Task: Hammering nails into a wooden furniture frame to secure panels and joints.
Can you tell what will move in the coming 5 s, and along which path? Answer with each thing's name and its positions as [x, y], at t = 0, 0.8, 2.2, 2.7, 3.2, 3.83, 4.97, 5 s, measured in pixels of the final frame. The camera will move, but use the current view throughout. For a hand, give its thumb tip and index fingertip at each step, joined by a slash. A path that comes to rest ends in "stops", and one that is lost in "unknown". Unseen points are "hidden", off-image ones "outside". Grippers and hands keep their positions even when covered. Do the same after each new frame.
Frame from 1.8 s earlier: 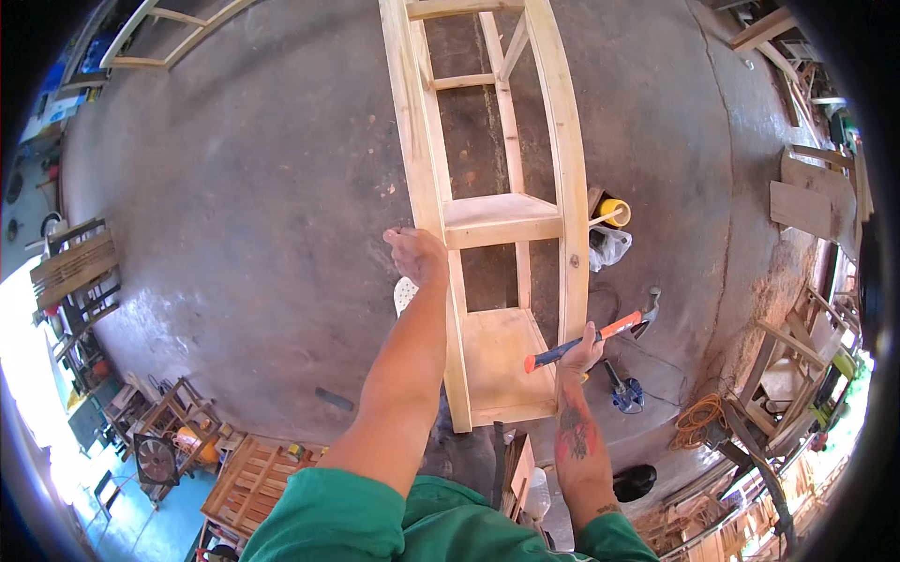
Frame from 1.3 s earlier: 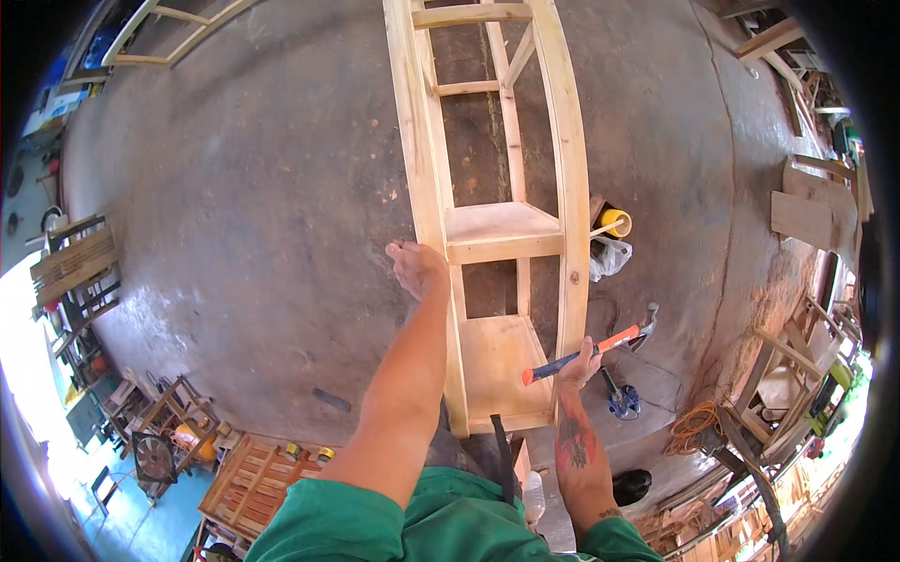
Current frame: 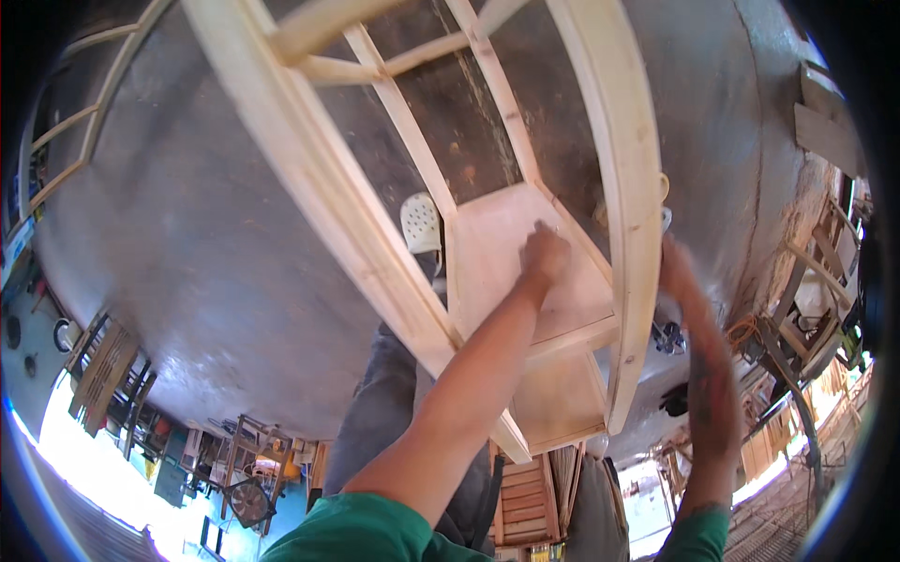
orange and black claw hammer: [635, 301] [549, 154] [610, 227] [574, 228] [577, 223] [581, 249] [639, 329] [638, 329]
left hand: [560, 247]/[543, 235] [545, 242]/[542, 231] [516, 227]/[516, 222] [534, 177]/[530, 177] [535, 186]/[527, 184] [575, 206]/[568, 208] [601, 269]/[598, 270] [603, 269]/[599, 271]
right hand: [647, 254]/[654, 240] [564, 174]/[548, 151] [604, 234]/[604, 233] [572, 232]/[572, 227] [573, 224]/[581, 204] [577, 252]/[583, 232] [644, 352]/[642, 329] [644, 354]/[642, 329]

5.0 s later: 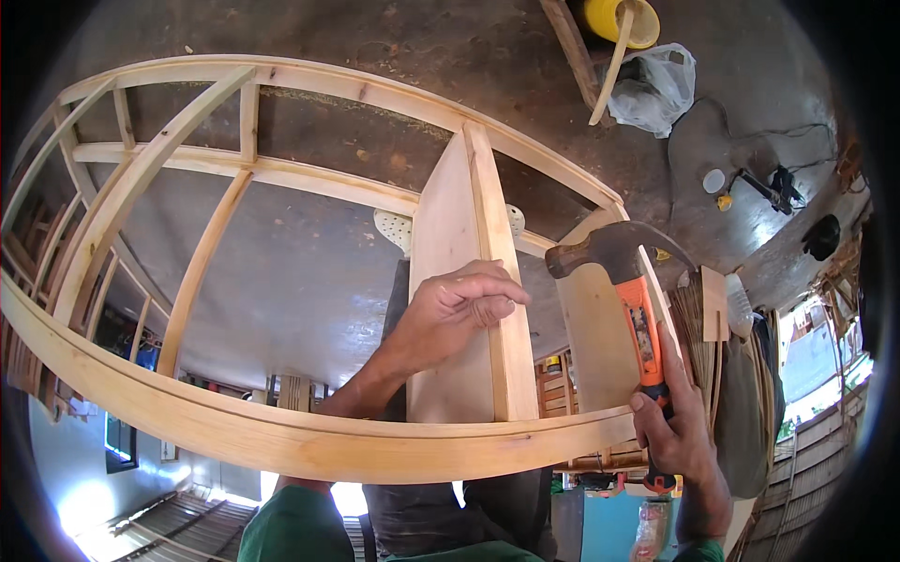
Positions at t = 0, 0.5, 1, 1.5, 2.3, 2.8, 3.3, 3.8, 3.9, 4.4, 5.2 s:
orange and black claw hammer: [645, 344] [669, 359] [683, 345] [746, 311] [724, 342] [697, 346] [615, 377] [623, 376] [742, 342] [856, 330] [737, 383]
small metal nail: [516, 302] [521, 310] [521, 309] [524, 320] [521, 321] [516, 323] [516, 323] [516, 323] [516, 323] [516, 323] hidden
left hand: [512, 317]/[519, 308] [518, 324]/[526, 316] [520, 325]/[525, 320] [522, 331]/[518, 334] [518, 330]/[515, 337] [499, 201]/[513, 224] [502, 201]/[508, 236] [506, 201]/[511, 231] [508, 200]/[509, 229] [509, 202]/[511, 231] [510, 188]/[507, 226]
right hand: [638, 403]/[660, 335] [668, 415]/[689, 339] [679, 409]/[698, 331] [697, 400]/[720, 319] [699, 427]/[721, 351] [719, 404]/[746, 331] [664, 423]/[689, 348] [669, 433]/[661, 385] [733, 404]/[740, 357] [787, 373]/[798, 328] [689, 424]/[730, 370]

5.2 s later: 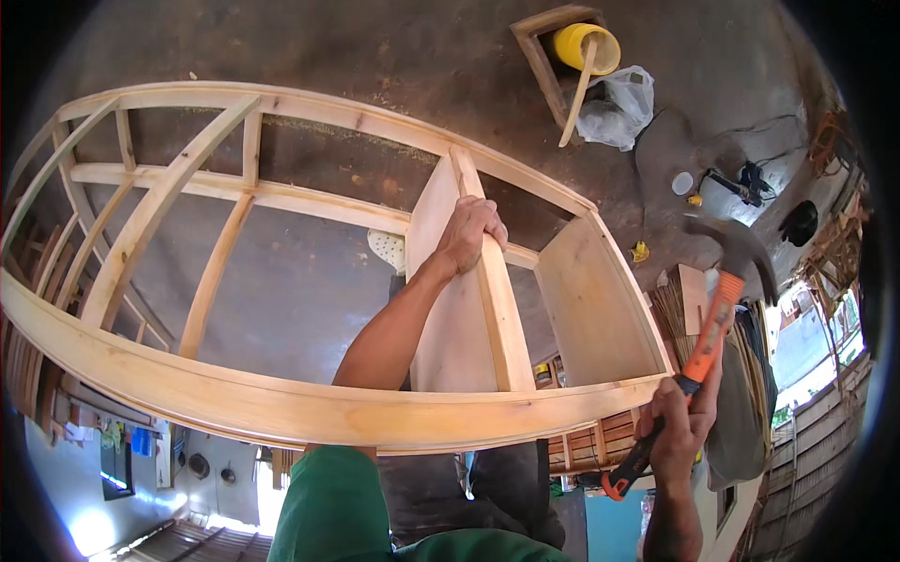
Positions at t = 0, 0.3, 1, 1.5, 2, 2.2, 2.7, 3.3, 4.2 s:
orange and black claw hammer: [705, 351] [675, 349] [678, 358] [668, 340] [663, 341] [659, 349] [650, 349] [676, 375] [664, 355]
wooden furniture frame with panels: [323, 260] [310, 293] [297, 279] [250, 308] [268, 277] [278, 276] [291, 295] [371, 246] [307, 294]
left hand: [494, 205]/[493, 238] [500, 202]/[502, 238] [487, 202]/[484, 180] [512, 396]/[490, 353] [497, 389]/[504, 379] [498, 392]/[494, 363] [585, 211]/[579, 197] [577, 92]/[573, 88] [399, 536]/[436, 520]
right hand: [665, 390]/[698, 342] [654, 366]/[668, 337] [663, 362]/[672, 341] [652, 345]/[663, 321] [646, 348]/[659, 318] [645, 357]/[659, 326] [630, 363]/[649, 333] [645, 391]/[670, 384] [650, 362]/[669, 344]

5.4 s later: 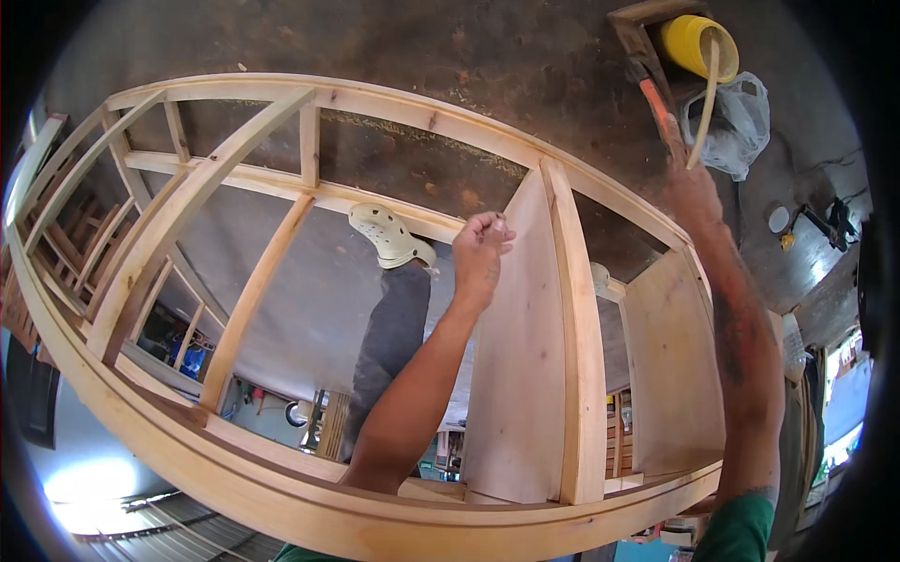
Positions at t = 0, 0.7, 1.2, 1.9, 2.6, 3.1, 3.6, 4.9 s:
orange and black claw hammer: [675, 148] [729, 148] [634, 192] [632, 179] [641, 193] [652, 219] [549, 146] [719, 127]
small metal nail: [502, 222] [550, 145] [554, 152] [554, 154] [559, 157] stops
left hand: [504, 219]/[504, 217] [550, 147]/[550, 142] [552, 155]/[551, 153] [556, 157]/[554, 153] [557, 162]/[552, 157] [583, 221]/[570, 221] [585, 220]/[575, 216] [581, 221]/[566, 213]
right hand: [679, 175]/[671, 119] [732, 172]/[716, 127] [637, 207]/[632, 161] [636, 189]/[630, 148] [641, 206]/[630, 162] [648, 229]/[655, 187] [584, 177]/[543, 136] [707, 146]/[722, 97]

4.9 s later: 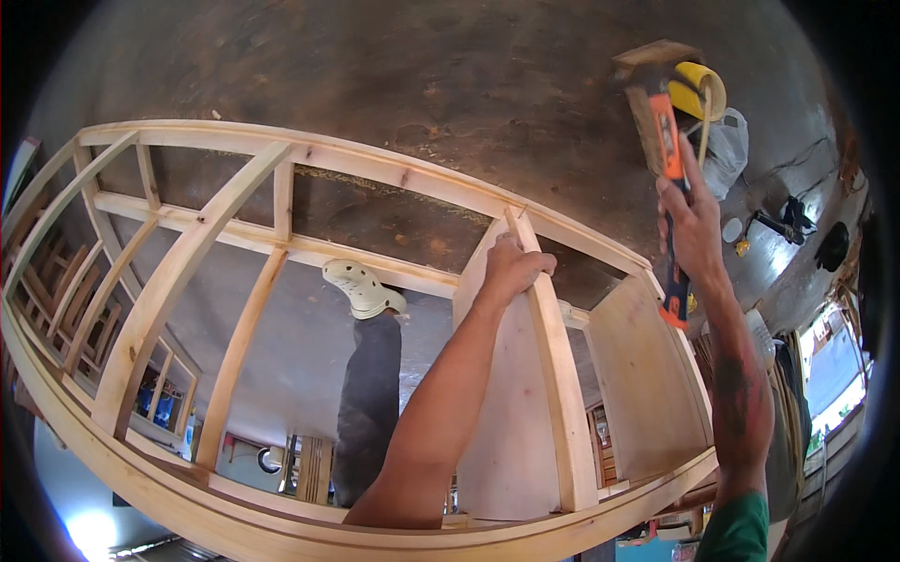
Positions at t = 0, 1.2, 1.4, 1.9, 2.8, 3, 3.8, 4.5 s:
orange and black claw hammer: [674, 171] [755, 149] [583, 251] [657, 189] [651, 177] [642, 190] [569, 264] [694, 460]
wooden furniture frame with panels: [345, 326] [345, 326] [345, 326] [345, 326] [345, 326] [345, 326] [345, 326] [330, 342]
left hand: [546, 265]/[531, 257] [537, 265]/[526, 255] [538, 265]/[528, 252] [541, 266]/[527, 255] [539, 267]/[527, 255] [539, 263]/[528, 250] [541, 267]/[525, 253] [529, 374]/[529, 327]
right hand: [663, 191]/[677, 142] [723, 151]/[740, 116] [602, 242]/[598, 198] [639, 201]/[657, 155] [644, 202]/[655, 147] [620, 219]/[620, 162] [569, 284]/[572, 232] [680, 464]/[676, 454]

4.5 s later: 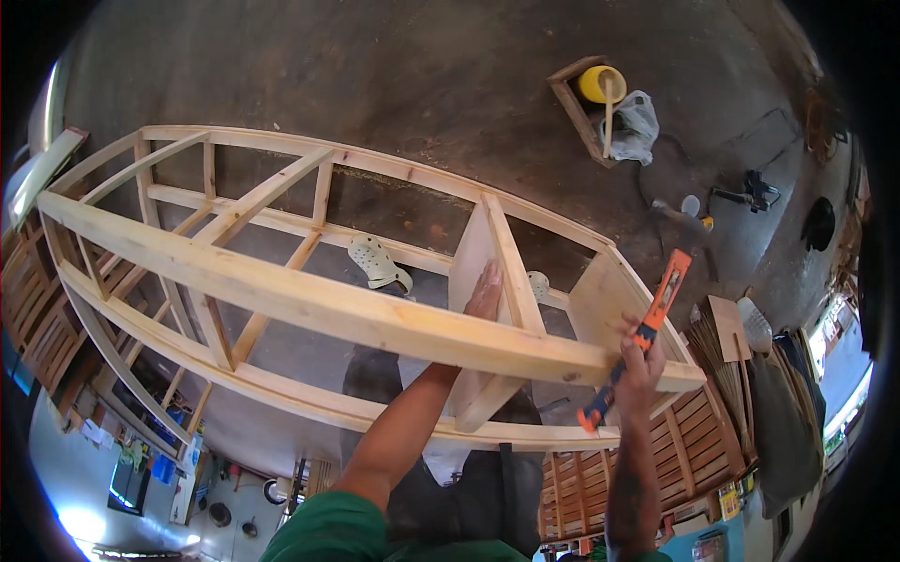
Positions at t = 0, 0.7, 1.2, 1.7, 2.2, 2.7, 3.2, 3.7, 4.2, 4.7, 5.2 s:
orange and black claw hammer: [647, 332] [653, 307] [642, 292] [647, 290] [644, 289] [639, 282] [636, 289] [635, 297] [642, 295] [641, 297] [645, 306]
wooden furniture frame with panels: [352, 288] [319, 299] [301, 323] [303, 337] [313, 345] [332, 362] [338, 356] [335, 342] [320, 367] [331, 379] [434, 336]
small metal nail: hidden hidden [496, 346] [506, 351] [496, 351] [487, 345] [479, 348] [474, 357] [486, 359] [507, 351] [541, 384]
left hand: [497, 284]/[496, 258] [485, 354]/[484, 347] [490, 344]/[491, 341] [497, 346]/[496, 344] [490, 346]/[490, 344] [481, 344]/[481, 339] [475, 345]/[476, 339] [476, 351]/[476, 343] [485, 353]/[482, 340] [519, 353]/[516, 354] [566, 386]/[548, 376]
right hand: [633, 334]/[629, 331] [634, 314]/[624, 312] [628, 298]/[618, 297] [633, 294]/[625, 296] [629, 294]/[619, 293] [622, 290]/[609, 289] [619, 298]/[607, 296] [619, 308]/[610, 305] [627, 302]/[616, 304] [628, 305]/[619, 310] [631, 322]/[623, 319]

